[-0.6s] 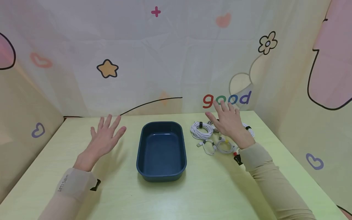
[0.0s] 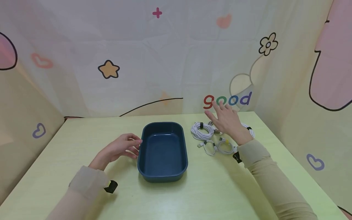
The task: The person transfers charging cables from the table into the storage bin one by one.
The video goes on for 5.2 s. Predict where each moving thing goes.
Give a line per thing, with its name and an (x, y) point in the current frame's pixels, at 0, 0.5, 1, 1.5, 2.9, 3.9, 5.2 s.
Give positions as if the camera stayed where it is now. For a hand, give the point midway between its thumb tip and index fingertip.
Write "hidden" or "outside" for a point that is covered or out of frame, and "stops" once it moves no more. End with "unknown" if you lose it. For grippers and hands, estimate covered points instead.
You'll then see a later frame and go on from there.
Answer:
thick white cable coil with one black strap: (202, 131) (202, 131) (202, 131) (201, 131) (200, 129) (194, 125) (177, 127)
right hand: (209, 107) (204, 112) (204, 122) (204, 123) (202, 122) (196, 118) (180, 120)

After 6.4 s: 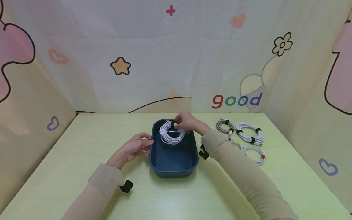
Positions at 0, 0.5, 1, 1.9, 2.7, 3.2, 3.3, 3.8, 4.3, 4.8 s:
thick white cable coil with one black strap: (172, 133) (171, 136) (169, 141) stops
short white cable loop with gray tie: (215, 146) (215, 146) (215, 146) (215, 146) (216, 146) (213, 139) (213, 138) (207, 132) (197, 128) (186, 129)
right hand: (177, 124) (175, 126) (184, 118) (214, 137) (216, 136) (214, 131) (213, 130) (207, 124) (198, 121) (189, 121)

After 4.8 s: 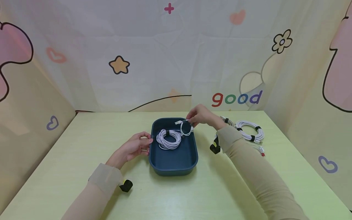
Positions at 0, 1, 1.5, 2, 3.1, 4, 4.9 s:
short white cable loop with gray tie: (186, 128) (174, 133) stops
white cable coil with yellow tie: (233, 145) (233, 145) (233, 145) (233, 145) (234, 145) (222, 137) (203, 130)
right hand: (188, 120) (178, 124) (185, 117) (213, 119) (230, 138) (220, 130) (203, 124)

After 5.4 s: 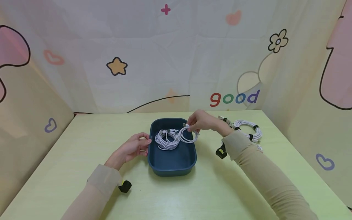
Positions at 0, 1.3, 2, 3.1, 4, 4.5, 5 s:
white cable coil with yellow tie: (188, 134) (164, 160) stops
gray cable coil with black straps: (226, 122) (226, 122) (222, 124) (218, 130) (216, 128) (210, 127) (202, 127)
right hand: (188, 128) (174, 133) (223, 120) (223, 125) (219, 123) (214, 121) (205, 121)

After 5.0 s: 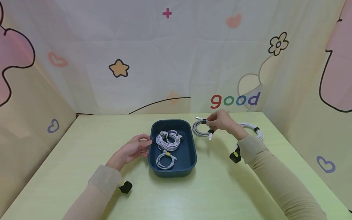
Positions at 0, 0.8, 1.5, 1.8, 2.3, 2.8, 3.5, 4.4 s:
gray cable coil with black straps: (202, 128) (186, 137) (177, 153) (178, 158) stops
white cable coil with red ties: (254, 153) (254, 153) (254, 153) (254, 153) (254, 153) (252, 154) (246, 150) (229, 139)
right hand: (206, 123) (189, 129) (182, 137) (195, 129) (235, 134) (243, 144) (242, 141) (228, 133)

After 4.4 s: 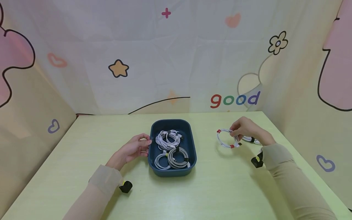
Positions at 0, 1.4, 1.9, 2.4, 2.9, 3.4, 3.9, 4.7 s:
white cable coil with red ties: (228, 139) (195, 136) (183, 142) (174, 147) (167, 156) stops
white cable coil with three black straps: (250, 137) (250, 137) (250, 137) (250, 137) (250, 137) (250, 137) (248, 132) (243, 130)
right hand: (228, 133) (198, 129) (186, 133) (177, 139) (193, 123) (240, 120) (253, 133) (250, 130)

